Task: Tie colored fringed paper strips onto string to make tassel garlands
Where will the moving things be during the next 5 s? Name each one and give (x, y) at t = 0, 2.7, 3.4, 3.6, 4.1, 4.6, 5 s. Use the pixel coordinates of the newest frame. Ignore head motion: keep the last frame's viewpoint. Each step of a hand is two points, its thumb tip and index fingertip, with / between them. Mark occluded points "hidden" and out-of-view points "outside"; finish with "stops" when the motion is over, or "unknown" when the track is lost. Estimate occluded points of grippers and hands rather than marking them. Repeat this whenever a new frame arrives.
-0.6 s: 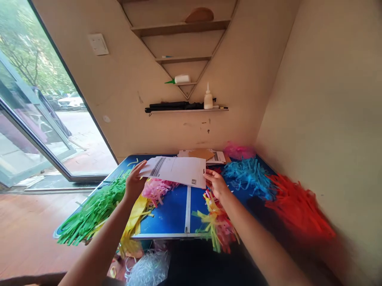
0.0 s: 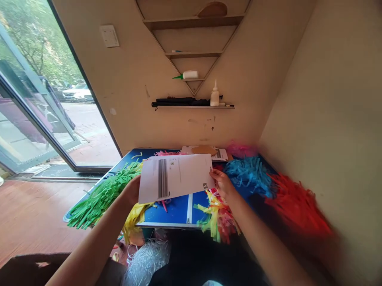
white packaging pouch with garland picture: (176, 176) (229, 233) (230, 256) (219, 241) (227, 226) (212, 242) (211, 243)
left hand: (151, 172)/(158, 178) (212, 201)/(210, 199) (197, 234)/(199, 229) (188, 230)/(192, 226) (194, 240)/(186, 222) (197, 221)/(202, 219) (194, 221)/(195, 211)

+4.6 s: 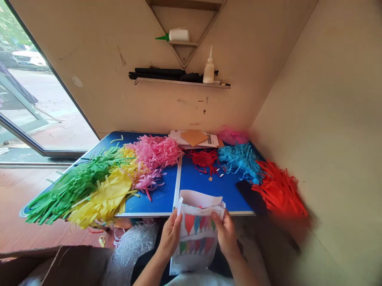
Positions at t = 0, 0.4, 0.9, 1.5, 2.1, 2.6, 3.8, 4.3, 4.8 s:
white packaging pouch with garland picture: (197, 232) (196, 233) (194, 231) (194, 232) (194, 236) (195, 239) (194, 239) (194, 242) (187, 249)
left hand: (182, 213)/(187, 209) (179, 212)/(180, 201) (177, 203)/(180, 199) (178, 205)/(181, 201) (183, 209)/(184, 205) (184, 214)/(185, 209) (184, 211)/(188, 208) (186, 218)/(186, 212) (181, 230)/(181, 231)
right hand: (214, 212)/(213, 207) (214, 216)/(217, 204) (215, 206)/(211, 202) (214, 205)/(210, 202) (211, 207)/(209, 206) (210, 212)/(209, 213) (198, 210)/(189, 208) (195, 216)/(189, 214) (195, 228)/(188, 227)

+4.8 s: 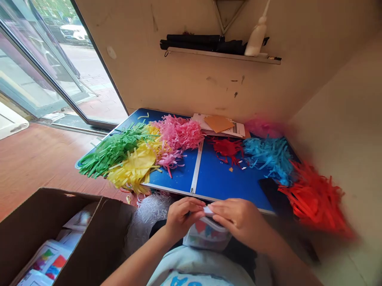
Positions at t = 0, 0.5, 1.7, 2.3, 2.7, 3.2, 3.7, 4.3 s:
white packaging pouch with garland picture: (207, 230) (219, 241) (248, 245) (253, 247) (255, 249) (235, 238) (216, 201) (214, 187)
left hand: (202, 212)/(202, 213) (233, 222)/(219, 202) (230, 209)/(234, 204) (239, 211)/(241, 210) (233, 218)/(240, 212) (214, 214)/(218, 210) (208, 183)/(212, 183) (195, 177)/(193, 164)
right hand: (216, 213)/(208, 210) (227, 208)/(223, 207) (233, 218)/(234, 198) (236, 222)/(238, 197) (235, 221)/(235, 201) (237, 215)/(233, 211) (225, 162)/(223, 158) (233, 123)/(230, 120)

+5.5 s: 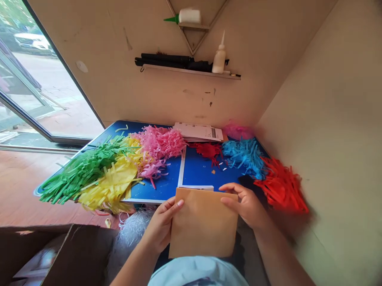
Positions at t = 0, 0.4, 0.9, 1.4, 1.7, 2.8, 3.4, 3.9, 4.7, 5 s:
white packaging pouch with garland picture: (196, 188) (196, 188) (196, 188) (196, 188) (196, 188) (229, 208) (231, 206) (238, 205) stops
tan paper envelope: (204, 223) (208, 226) (206, 241) (202, 239) (208, 238) (210, 164) stops
left hand: (186, 202)/(187, 197) (189, 202)/(188, 203) (192, 202)/(198, 206) (187, 199)/(197, 203) (184, 197)/(194, 199) (221, 213)/(226, 203) (221, 201)/(232, 195) (228, 215)/(238, 208) (235, 219)/(240, 216) (235, 219)/(242, 216)
right hand: (220, 199)/(218, 191) (222, 198)/(220, 186) (207, 205)/(206, 202) (205, 204)/(196, 202) (214, 217)/(208, 211) (235, 214)/(250, 180) (254, 211)/(270, 184) (245, 214)/(241, 216) (246, 209)/(243, 216) (246, 209)/(244, 217)

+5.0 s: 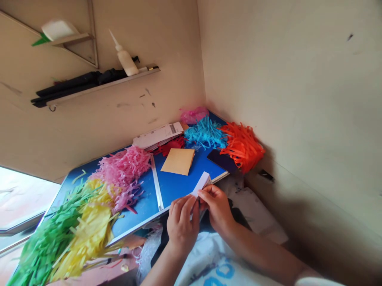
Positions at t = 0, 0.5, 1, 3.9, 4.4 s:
white packaging pouch with garland picture: (202, 188) (203, 188) (203, 187) outside outside
left hand: (195, 204)/(197, 198) (195, 204)/(199, 195) (195, 203)/(199, 189) unknown
right hand: (198, 191)/(203, 196) (200, 190)/(203, 195) (200, 191)/(201, 194) (201, 226)/(201, 228) (145, 266)/(135, 264)

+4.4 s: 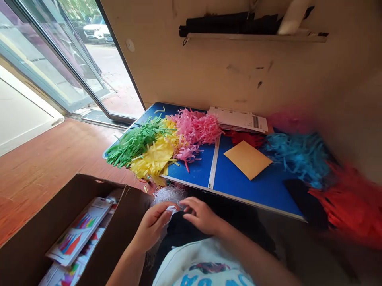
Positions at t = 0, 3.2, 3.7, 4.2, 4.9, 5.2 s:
orange fringed paper strip: hidden hidden (366, 207) outside (242, 179) (213, 170)
length of white string: (173, 208) (247, 240) (247, 240) (247, 240) hidden hidden
right hand: (188, 217)/(182, 209) outside (365, 205)/(355, 203) outside (231, 193)/(223, 189) (193, 188)/(196, 163)

